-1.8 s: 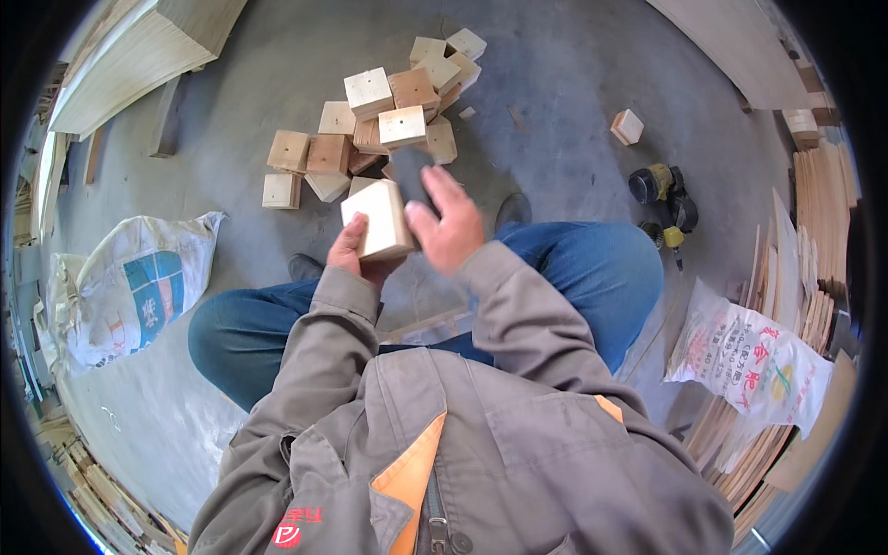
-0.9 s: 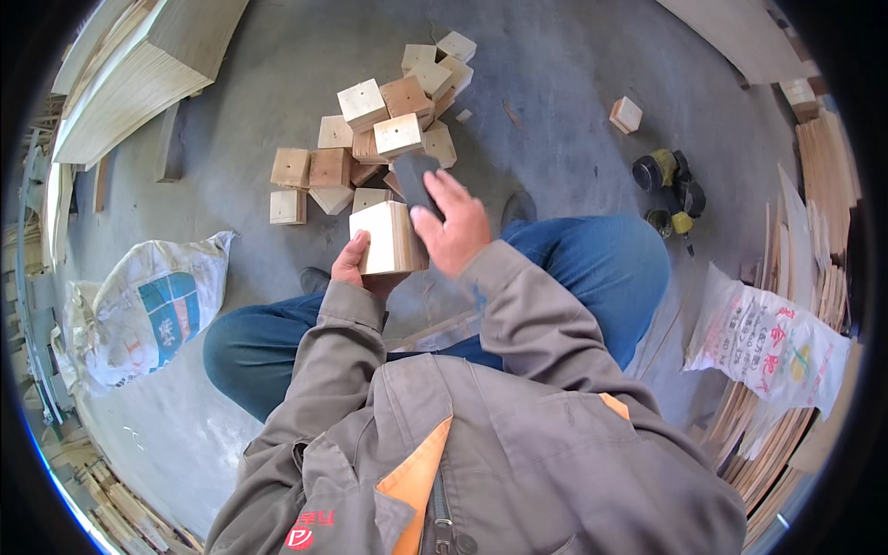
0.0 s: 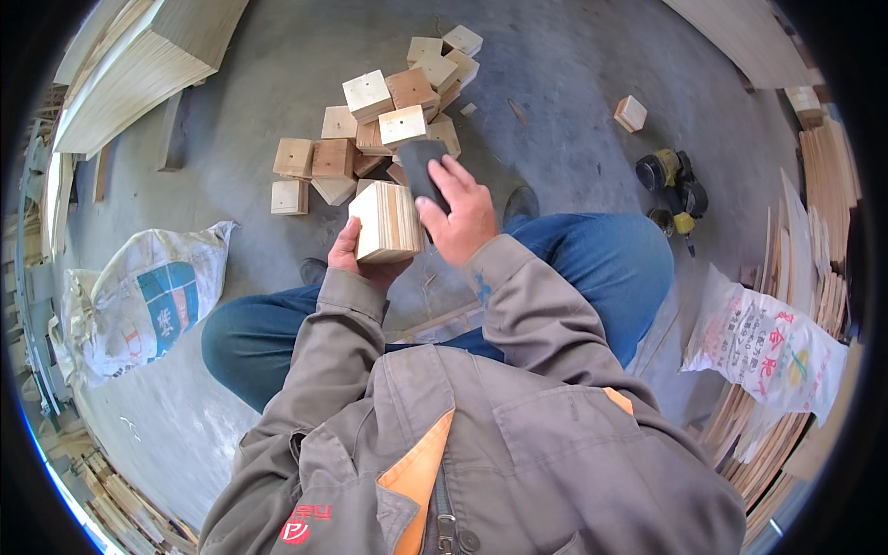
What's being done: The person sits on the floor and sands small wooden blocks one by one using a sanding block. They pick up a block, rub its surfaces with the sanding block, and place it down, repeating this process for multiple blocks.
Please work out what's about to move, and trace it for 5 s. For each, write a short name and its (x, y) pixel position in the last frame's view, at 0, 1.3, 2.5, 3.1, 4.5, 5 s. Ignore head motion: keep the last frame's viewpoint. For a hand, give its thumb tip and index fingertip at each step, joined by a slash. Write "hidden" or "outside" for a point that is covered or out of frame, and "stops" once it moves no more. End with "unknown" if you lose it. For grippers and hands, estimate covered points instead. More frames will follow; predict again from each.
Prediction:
pale plywood block: (386, 223) (385, 221) (402, 237) (386, 218) (394, 217) (405, 229)
dark gray sanding block: (426, 178) (428, 178) (474, 167) (428, 189) (449, 181) (438, 187)
left hand: (349, 216)/(377, 205) (343, 218)/(379, 204) (368, 227)/(393, 208) (348, 214)/(370, 198) (360, 219)/(381, 205) (385, 232)/(389, 205)
right hand: (422, 209)/(432, 169) (421, 209)/(428, 167) (470, 173)/(483, 150) (432, 195)/(432, 166) (443, 193)/(457, 163) (432, 196)/(441, 170)

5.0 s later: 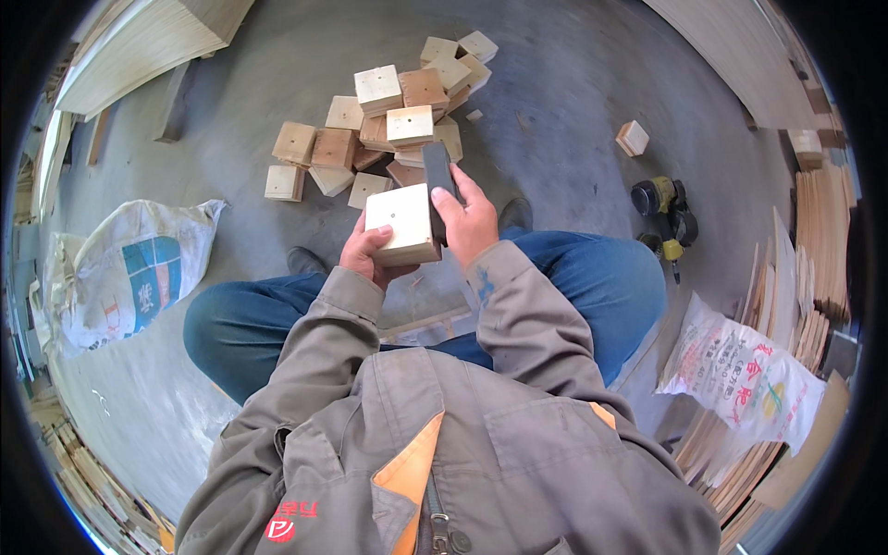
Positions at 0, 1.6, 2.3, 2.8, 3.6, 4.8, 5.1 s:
pale plywood block: (402, 226) (360, 209) (389, 222) (399, 227) (357, 210) (375, 208) (371, 211)
dark gray sanding block: (440, 187) (403, 227) (432, 188) (443, 183) (397, 213) (436, 190) (424, 198)
left hand: (382, 228)/(388, 200) (356, 215)/(356, 195) (363, 221)/(381, 208) (369, 227)/(389, 213) (333, 214)/(358, 199) (341, 205)/(358, 191) (337, 201)/(356, 191)
right hand: (434, 196)/(444, 172) (410, 227)/(420, 198) (430, 197)/(445, 171) (439, 192)/(454, 166) (399, 241)/(410, 195) (439, 189)/(439, 165) (427, 202)/(425, 176)

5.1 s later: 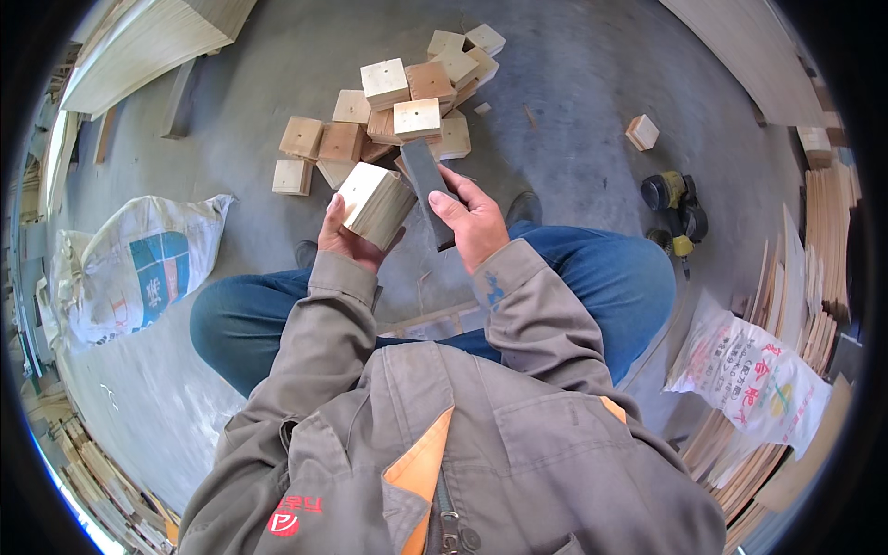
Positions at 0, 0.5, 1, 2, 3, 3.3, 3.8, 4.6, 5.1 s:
pale plywood block: (376, 205) (358, 201) (357, 203) (392, 209) (407, 220) (385, 214) (381, 209) (399, 222) (393, 217)
dark gray sanding block: (429, 191) (415, 207) (420, 215) (455, 195) (467, 186) (428, 214) (434, 199) (470, 179) (421, 197)
left hand: (341, 195)/(362, 185) (327, 191)/(345, 183) (343, 198)/(346, 188) (370, 201)/(383, 193) (384, 220)/(392, 187) (375, 217)/(371, 186) (358, 209)/(372, 192) (392, 236)/(362, 169) (409, 245)/(369, 178)
right hand: (432, 196)/(430, 169) (420, 208)/(418, 182) (427, 215)/(425, 189) (450, 192)/(455, 175) (466, 183)/(475, 165) (434, 218)/(443, 188) (438, 208)/(447, 179) (471, 177)/(481, 163) (430, 213)/(436, 176)

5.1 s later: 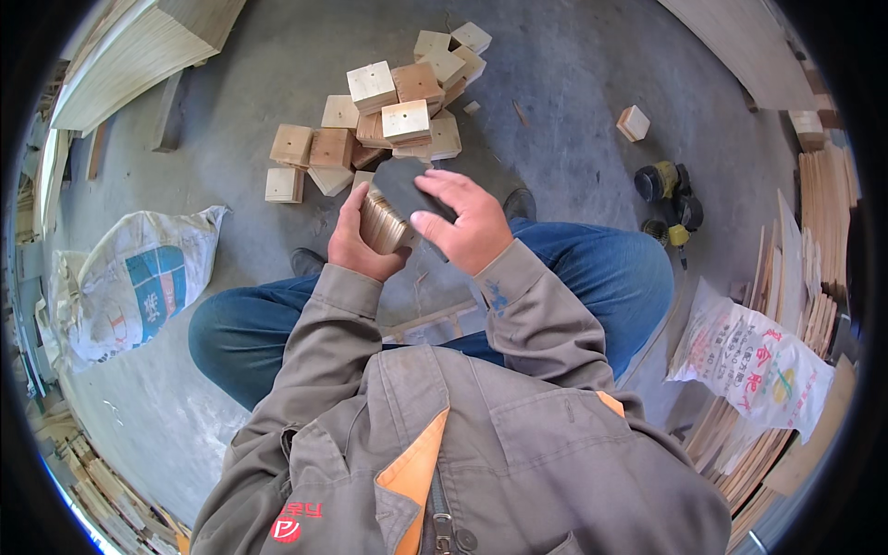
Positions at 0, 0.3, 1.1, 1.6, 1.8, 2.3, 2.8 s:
pale plywood block: (387, 222) (397, 217) (386, 224) (387, 231) (384, 212) (134, 282) (245, 389)
dark gray sanding block: (413, 201) (454, 194) (413, 208) (415, 210) (461, 200) (462, 185) (472, 198)
left hand: (404, 249)/(361, 184) (404, 247)/(360, 181) (403, 252)/(357, 183) (405, 259)/(357, 183) (388, 249)/(326, 168) (133, 298)/(120, 285) (238, 395)/(243, 388)
right hand: (423, 217)/(428, 180) (456, 200)/(463, 178) (425, 219)/(427, 189) (427, 218)/(429, 190) (459, 202)/(472, 185) (463, 191)/(473, 171) (471, 203)/(480, 185)

